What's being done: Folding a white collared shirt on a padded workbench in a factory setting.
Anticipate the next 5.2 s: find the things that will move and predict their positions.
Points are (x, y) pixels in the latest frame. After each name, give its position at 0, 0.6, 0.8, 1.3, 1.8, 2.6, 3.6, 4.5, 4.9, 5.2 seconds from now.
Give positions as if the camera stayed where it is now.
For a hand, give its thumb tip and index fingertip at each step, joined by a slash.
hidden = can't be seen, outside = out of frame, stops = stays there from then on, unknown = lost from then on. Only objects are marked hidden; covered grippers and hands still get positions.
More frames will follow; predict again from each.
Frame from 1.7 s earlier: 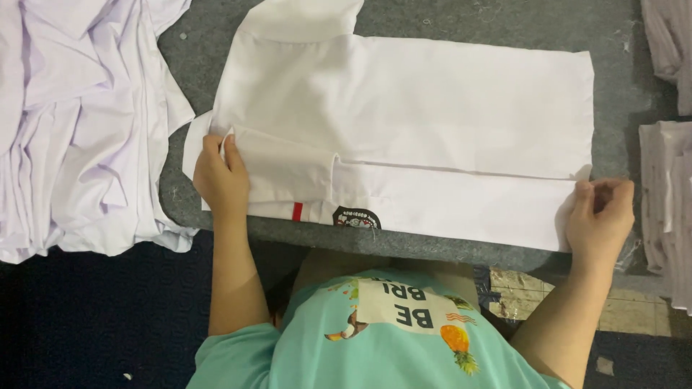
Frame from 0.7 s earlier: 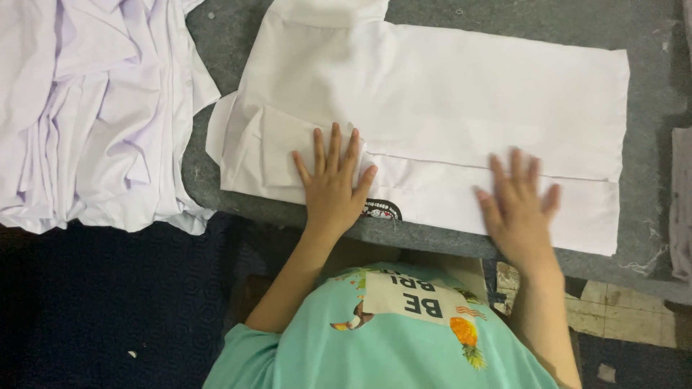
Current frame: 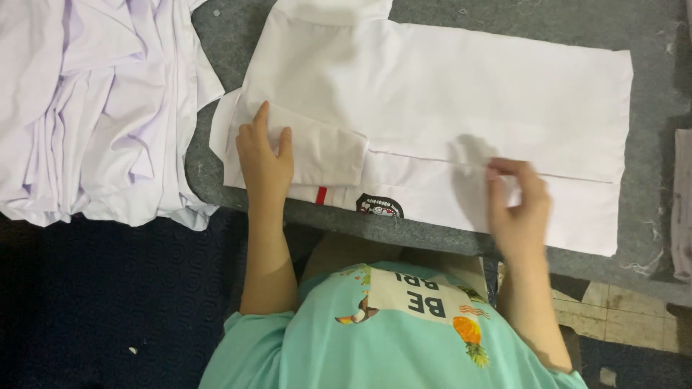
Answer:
white collared shirt: (429, 130) (430, 132) (429, 131) (430, 130) (425, 128) (433, 127) (425, 164) stops
left hand: (286, 131)/(266, 105) (278, 124)/(275, 101) (291, 132)/(279, 109) (374, 164)/(371, 126) (299, 123)/(276, 97) outside (282, 117)/(263, 85) (250, 52)/(239, 57) (251, 72)/(256, 44) (263, 76)/(266, 64)
right hand: (496, 174)/(495, 167) (386, 186)/(376, 168) (409, 215)/(406, 199) (453, 198)/(463, 160) (622, 176)/(653, 163) (613, 60)/(619, 59) (625, 146)/(636, 151) (627, 115)/(634, 140) (613, 123)/(624, 141) (616, 129)/(626, 128)

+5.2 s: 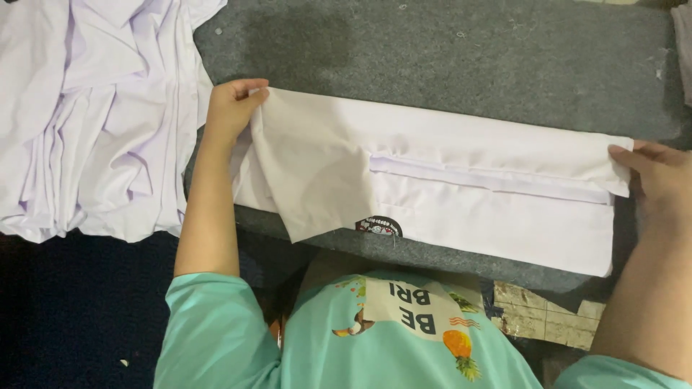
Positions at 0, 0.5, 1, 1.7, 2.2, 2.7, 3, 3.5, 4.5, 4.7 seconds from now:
left hand: (264, 92)/(267, 80) (263, 98)/(266, 79) (254, 89)/(267, 77) (251, 94)/(266, 84) (256, 96)/(265, 77) (258, 74)/(249, 92) (251, 68)/(249, 84) (257, 72)/(253, 84) (344, 190)/(358, 166) (327, 184)/(345, 168)
right hand: (611, 147)/(621, 147) (612, 153)/(618, 150) (615, 158)/(627, 151) (621, 165)/(637, 153) (612, 168)/(624, 156) (619, 143)/(624, 143) (634, 139)/(644, 141) (632, 143)/(640, 143) (379, 220)/(383, 222) (385, 219)/(380, 215)

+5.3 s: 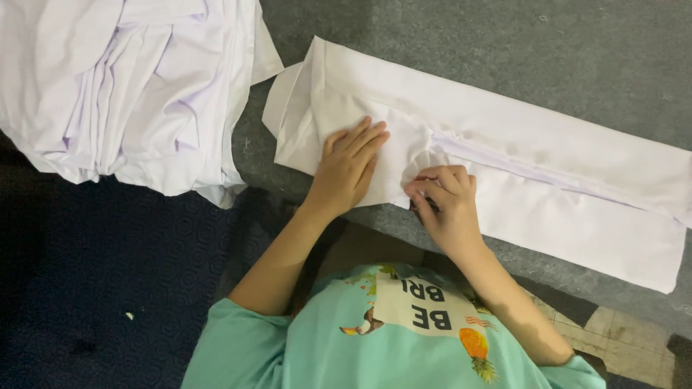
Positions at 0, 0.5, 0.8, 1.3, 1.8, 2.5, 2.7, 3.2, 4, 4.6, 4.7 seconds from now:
left hand: (375, 155)/(390, 136) (372, 155)/(391, 138) (373, 156)/(392, 138) (380, 156)/(392, 136) (401, 181)/(389, 127) (405, 191)/(412, 162) (440, 234)/(449, 212) (385, 117)/(375, 84) (340, 145)/(377, 130) (338, 188)/(361, 162) (343, 164)/(348, 160)
right hand: (409, 193)/(408, 190) (386, 203)/(387, 201) (391, 216)/(389, 215) (554, 25)/outside (398, 166)/(392, 154) (580, 34)/(568, 45) (472, 116)/(466, 110) (550, 138)/(565, 110) (461, 204)/(453, 164) (428, 162)/(416, 160) (428, 151)/(420, 152)

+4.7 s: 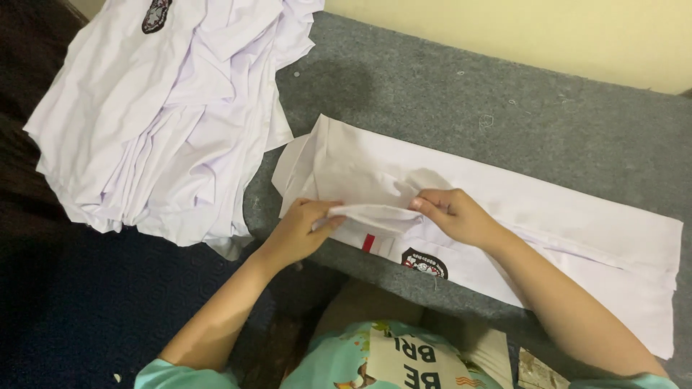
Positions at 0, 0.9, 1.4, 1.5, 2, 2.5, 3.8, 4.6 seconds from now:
left hand: (339, 222)/(344, 218) (344, 166)/(333, 173) (381, 183)/(384, 169) (381, 194)/(383, 168) (372, 190)/(361, 161) (371, 186)/(360, 158) (365, 165)/(352, 142) (323, 155)/(299, 141)
right hand: (415, 211)/(409, 212) (419, 187)/(422, 202) (393, 195)/(396, 170) (366, 205)/(379, 170) (428, 215)/(442, 186) (654, 278)/outside (655, 243)/(681, 227) (483, 247)/(502, 223)

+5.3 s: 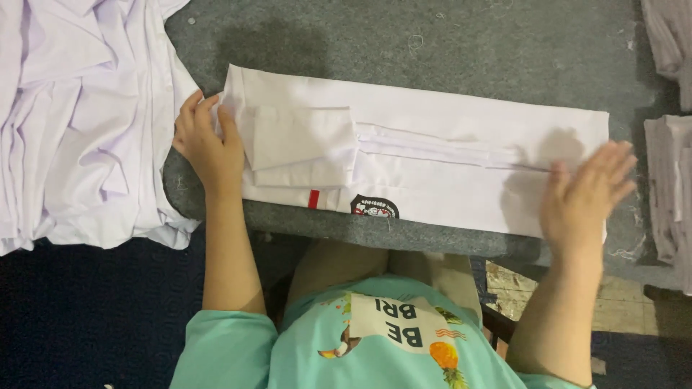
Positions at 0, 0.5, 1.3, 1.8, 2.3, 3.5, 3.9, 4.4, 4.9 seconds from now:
left hand: (224, 113)/(222, 102) (243, 115)/(232, 110) (239, 115)/(232, 108) (238, 114)/(233, 108) (238, 115)/(233, 110) (219, 141)/(182, 123) (218, 185)/(229, 217) (219, 181)/(258, 169) (266, 124)/(251, 112)
right hand: (560, 162)/(612, 144) (460, 143)/(464, 115) (487, 192)/(495, 156) (575, 205)/(609, 169) (561, 205)/(575, 179) (597, 161)/(616, 161) (580, 154)/(604, 177) (582, 151)/(604, 151) (590, 181)/(576, 166)

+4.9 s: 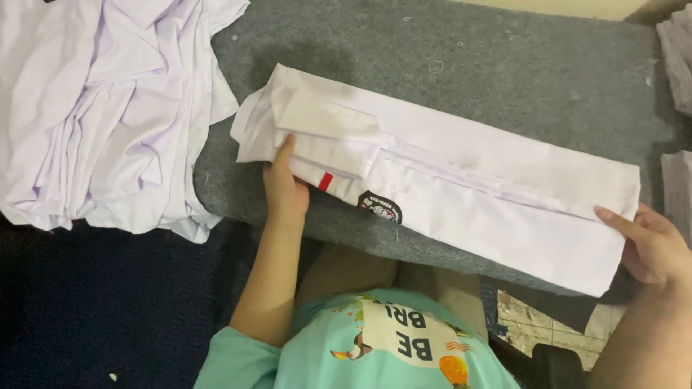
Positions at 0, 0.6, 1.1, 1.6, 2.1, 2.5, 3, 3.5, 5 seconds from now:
white collared shirt: (432, 173) (440, 143) (441, 139) (445, 134) (396, 165) (398, 165) (407, 167) (426, 151) (432, 145)
left hand: (291, 134)/(278, 123) (346, 13)/(349, 16) (381, 144)/(352, 137) (412, 181)/(401, 166) (335, 211)/(329, 186) (327, 82)/(314, 80) (374, 36)/(361, 32) (399, 29)/(375, 13) (346, 283)/(359, 274)
right hand: (601, 212)/(589, 196) (532, 286)/(526, 264) (573, 219)/(569, 214) (540, 214)/(553, 240) (458, 303)/(471, 320) (457, 102)/(458, 104) (446, 56)/(455, 53) (497, 59)/(511, 53) (443, 302)/(435, 284)

